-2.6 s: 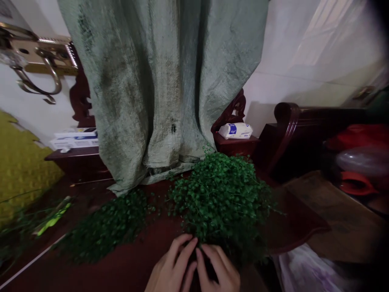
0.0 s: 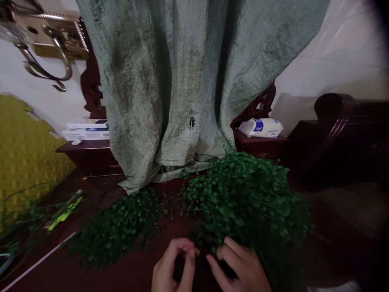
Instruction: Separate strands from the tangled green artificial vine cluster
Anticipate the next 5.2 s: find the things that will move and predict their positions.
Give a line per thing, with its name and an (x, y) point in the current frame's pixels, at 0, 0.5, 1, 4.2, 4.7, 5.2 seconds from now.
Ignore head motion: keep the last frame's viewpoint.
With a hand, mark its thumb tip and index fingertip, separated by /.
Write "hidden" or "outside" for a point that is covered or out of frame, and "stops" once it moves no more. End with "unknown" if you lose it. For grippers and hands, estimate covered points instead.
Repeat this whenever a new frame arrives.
right hand: (214, 252)/(218, 266) (218, 254)/(216, 256) (222, 254)/(218, 253) (220, 251)/(216, 238) (223, 250)/(214, 239) (223, 252)/(214, 256)

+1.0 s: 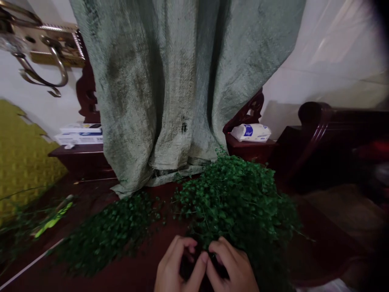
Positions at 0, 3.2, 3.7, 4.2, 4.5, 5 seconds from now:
small green vine sprig: hidden (204, 243) (204, 245) (202, 248) (203, 250) (207, 257)
right hand: (210, 254)/(207, 254) (209, 252)/(205, 239) (212, 250)/(203, 240) (212, 252)/(203, 257) (211, 259)/(207, 271) (213, 260)/(215, 281)

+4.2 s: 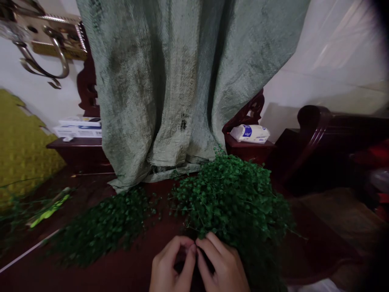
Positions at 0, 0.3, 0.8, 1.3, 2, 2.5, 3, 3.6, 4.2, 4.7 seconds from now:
small green vine sprig: (196, 244) (197, 246) (201, 253) (203, 254) (195, 247) (193, 248) (164, 239) (131, 230) hidden hidden
left hand: (194, 247)/(196, 251) (196, 251)/(197, 260) (198, 253)/(201, 267) (197, 255)/(201, 267) (192, 246)/(195, 245) (191, 247)/(195, 245) unknown
right hand: (205, 248)/(197, 253) (204, 254)/(200, 267) (206, 256)/(208, 277) (206, 249)/(211, 279) (201, 251)/(202, 264) (201, 260)/(197, 252) (208, 260)/(197, 250) (203, 257)/(194, 253) (204, 257)/(195, 256) (202, 251)/(189, 246)

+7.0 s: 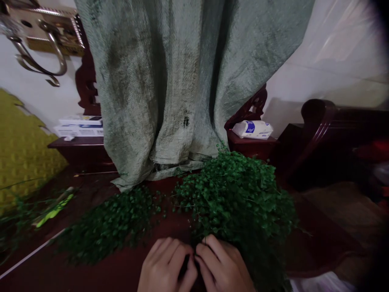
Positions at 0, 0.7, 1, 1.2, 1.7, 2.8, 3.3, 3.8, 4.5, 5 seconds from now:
thin green vine strand: (194, 251) (193, 257) (193, 258) (194, 259) (194, 251) hidden hidden hidden hidden hidden
small green vine sprig: hidden hidden hidden hidden hidden hidden hidden (172, 240) (173, 231) (173, 248)
left hand: (184, 254)/(192, 260) (183, 262)/(190, 267) (183, 264)/(189, 271) (181, 264)/(190, 272) (184, 255)/(193, 251) (145, 229)/(145, 219) (170, 243)/(175, 223) (189, 245)/(183, 243) (168, 229)/(172, 235) unknown
right hand: (204, 252)/(194, 252) (204, 264)/(199, 268) (205, 268)/(200, 271) (207, 269)/(202, 274) (204, 253)/(201, 259) unknown

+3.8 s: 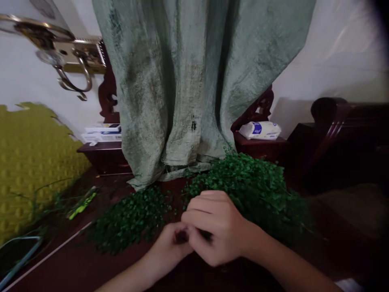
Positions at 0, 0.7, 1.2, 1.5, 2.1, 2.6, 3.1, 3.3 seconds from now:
small green vine sprig: (184, 234) (185, 226) (184, 243) (181, 237) (180, 230) hidden hidden hidden
left hand: (199, 240)/(194, 238) (180, 224)/(184, 230) unknown
right hand: (188, 220)/(186, 230) (191, 232)/(189, 235) (186, 239)/(190, 245) (182, 240)/(185, 242) (182, 239)/(188, 239) (181, 241)/(187, 229) (191, 233)/(195, 233) (198, 231)/(201, 234)

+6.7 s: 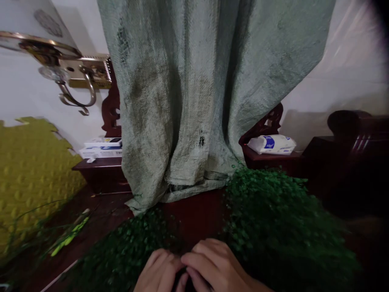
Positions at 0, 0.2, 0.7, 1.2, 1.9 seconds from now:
right hand: (194, 263)/(182, 262) (193, 269)/(180, 264) (195, 267)/(185, 271) (194, 262)/(177, 256) (195, 260)/(187, 265)

